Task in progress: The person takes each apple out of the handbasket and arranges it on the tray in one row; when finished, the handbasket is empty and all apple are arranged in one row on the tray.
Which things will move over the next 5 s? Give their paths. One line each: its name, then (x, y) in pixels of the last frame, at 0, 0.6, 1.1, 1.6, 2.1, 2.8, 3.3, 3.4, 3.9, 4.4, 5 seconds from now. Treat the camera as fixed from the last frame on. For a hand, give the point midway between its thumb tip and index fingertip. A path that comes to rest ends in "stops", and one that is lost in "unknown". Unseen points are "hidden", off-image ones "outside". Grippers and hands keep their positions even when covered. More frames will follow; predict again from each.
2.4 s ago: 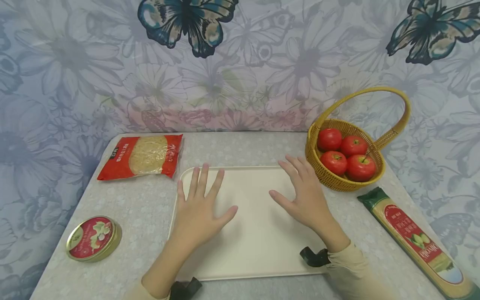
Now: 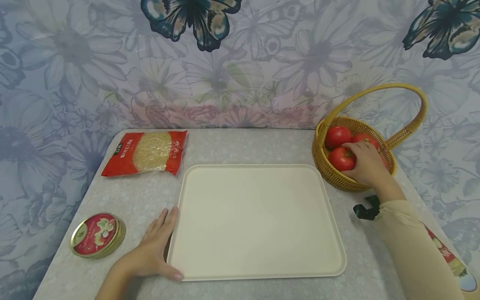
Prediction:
red apple: (343, 159) (349, 152) (299, 162) (238, 178) (204, 185) (193, 186) stops
right hand: (335, 159) (337, 150) (288, 163) (229, 178) (194, 185) (182, 188) (190, 185) (195, 183) (269, 161) (354, 144) (366, 151)

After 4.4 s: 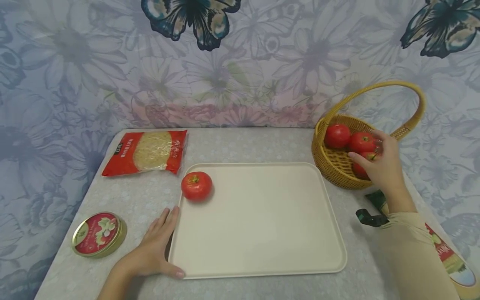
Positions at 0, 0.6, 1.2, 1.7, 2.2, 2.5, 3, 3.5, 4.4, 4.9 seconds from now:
red apple: (367, 166) (368, 166) (364, 167) (363, 167) (358, 165) (357, 164) (357, 160) (352, 150) (253, 175) (238, 181)
right hand: (354, 142) (365, 149) (362, 152) (358, 160) (349, 158) (348, 158) (348, 155) (341, 145) (243, 174) (226, 180)

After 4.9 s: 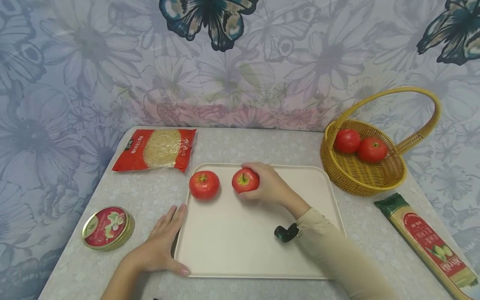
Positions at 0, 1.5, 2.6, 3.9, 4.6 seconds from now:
right hand: (234, 180) (236, 178) (334, 150) (342, 139) (335, 143)

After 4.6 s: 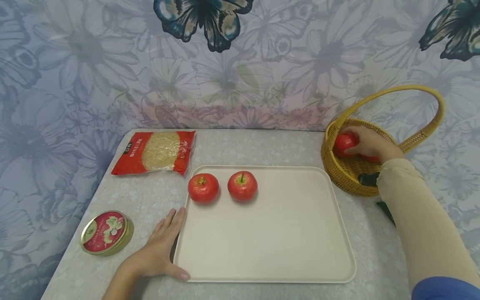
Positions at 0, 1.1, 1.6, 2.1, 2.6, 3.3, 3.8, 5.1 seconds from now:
red apple: (346, 144) (344, 149) (344, 150) (348, 150) (361, 148) (309, 169) (284, 185) (278, 188)
right hand: (336, 143) (334, 149) (335, 150) (341, 147) (349, 147) (298, 170) (274, 185) (267, 186)

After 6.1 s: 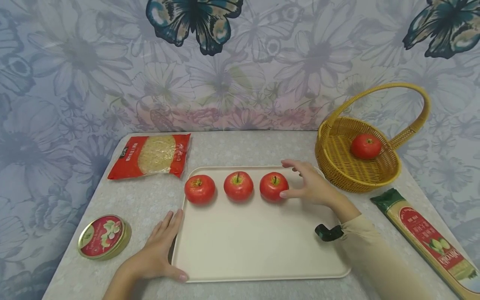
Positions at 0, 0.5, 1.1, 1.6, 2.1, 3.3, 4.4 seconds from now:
red apple: (366, 147) (366, 147) (366, 147) (364, 146) (363, 146) (357, 157) (338, 162)
right hand: (274, 178) (315, 160) (347, 134) (352, 138) (355, 146) (345, 155) (323, 161)

